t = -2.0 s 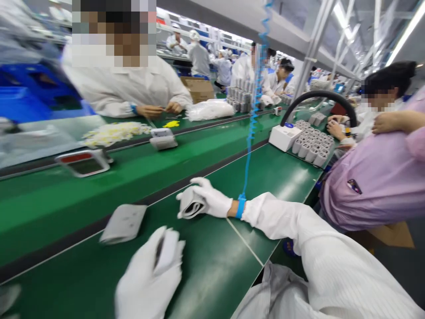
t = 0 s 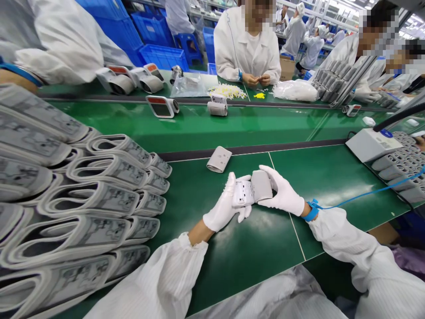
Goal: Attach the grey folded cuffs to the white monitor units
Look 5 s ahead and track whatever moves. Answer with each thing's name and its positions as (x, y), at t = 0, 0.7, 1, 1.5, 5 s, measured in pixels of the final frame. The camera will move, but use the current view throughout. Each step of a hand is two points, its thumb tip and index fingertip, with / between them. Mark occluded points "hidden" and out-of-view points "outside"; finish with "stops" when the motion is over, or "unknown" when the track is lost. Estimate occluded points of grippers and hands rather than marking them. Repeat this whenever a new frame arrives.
grey folded cuff: (262, 185) (257, 187) (255, 189) (258, 188) (273, 173)
white monitor unit: (243, 192) (238, 193) (235, 193) (247, 185) (265, 160)
left hand: (230, 171)/(257, 177) (231, 173)/(259, 185) (231, 175)/(260, 188) (263, 201)/(245, 166) (259, 169)/(255, 157)
right hand: (257, 204)/(259, 166) (254, 206)/(254, 169) (253, 205)/(253, 169) (251, 203)/(256, 173) (272, 162)/(265, 159)

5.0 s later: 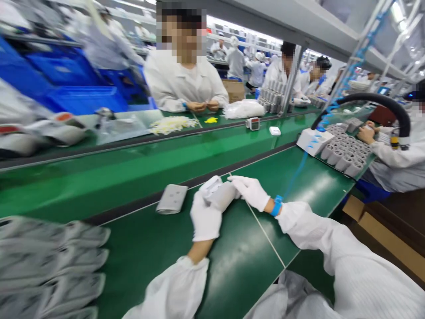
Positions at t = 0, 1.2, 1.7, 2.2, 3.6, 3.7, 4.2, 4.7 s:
grey folded cuff: (224, 196) (81, 152) stops
white monitor unit: (211, 187) (70, 141) stops
grey folded cuff: (172, 198) (172, 198) (172, 198) (172, 198) (201, 217) (200, 212) (204, 206) (199, 214)
white monitor unit: (275, 131) hidden hidden (185, 206) (139, 257) (134, 255) (127, 259) (145, 254)
left hand: (219, 194)/(213, 183) (237, 195)/(242, 181) (233, 187)/(234, 176) (215, 205)/(204, 188) (171, 228)/(178, 208) (171, 230)/(169, 207) (151, 230)/(160, 211) (152, 228)/(194, 214)

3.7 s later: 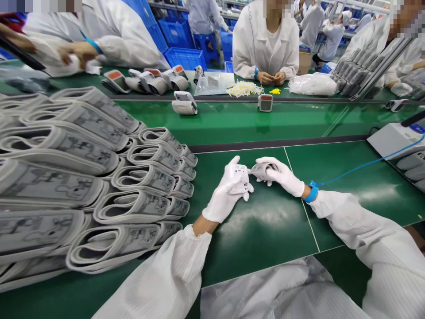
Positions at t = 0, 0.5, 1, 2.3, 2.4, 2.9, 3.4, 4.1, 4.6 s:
grey folded cuff: (263, 171) (265, 167) (261, 172) (259, 186) (259, 187) (258, 189) (263, 180) (255, 191) (253, 200)
white monitor unit: (240, 179) (239, 181) (244, 185) (244, 188) (246, 188) (245, 184) (251, 177) (247, 175) (251, 181)
left hand: (243, 175)/(239, 158) (236, 168)/(234, 158) (232, 167)/(254, 171) (235, 174)/(254, 176) (237, 175)/(252, 175) (251, 183)/(245, 167) (258, 192)/(250, 166) (256, 181)/(250, 169) (250, 179)/(252, 179)
right hand: (266, 175)/(259, 161) (261, 173)/(262, 158) (258, 193)/(260, 156) (255, 197)/(252, 167) (255, 198)/(252, 168) (254, 197)/(252, 172) (255, 194)/(258, 165) (261, 180)/(254, 171) (257, 194)/(254, 184)

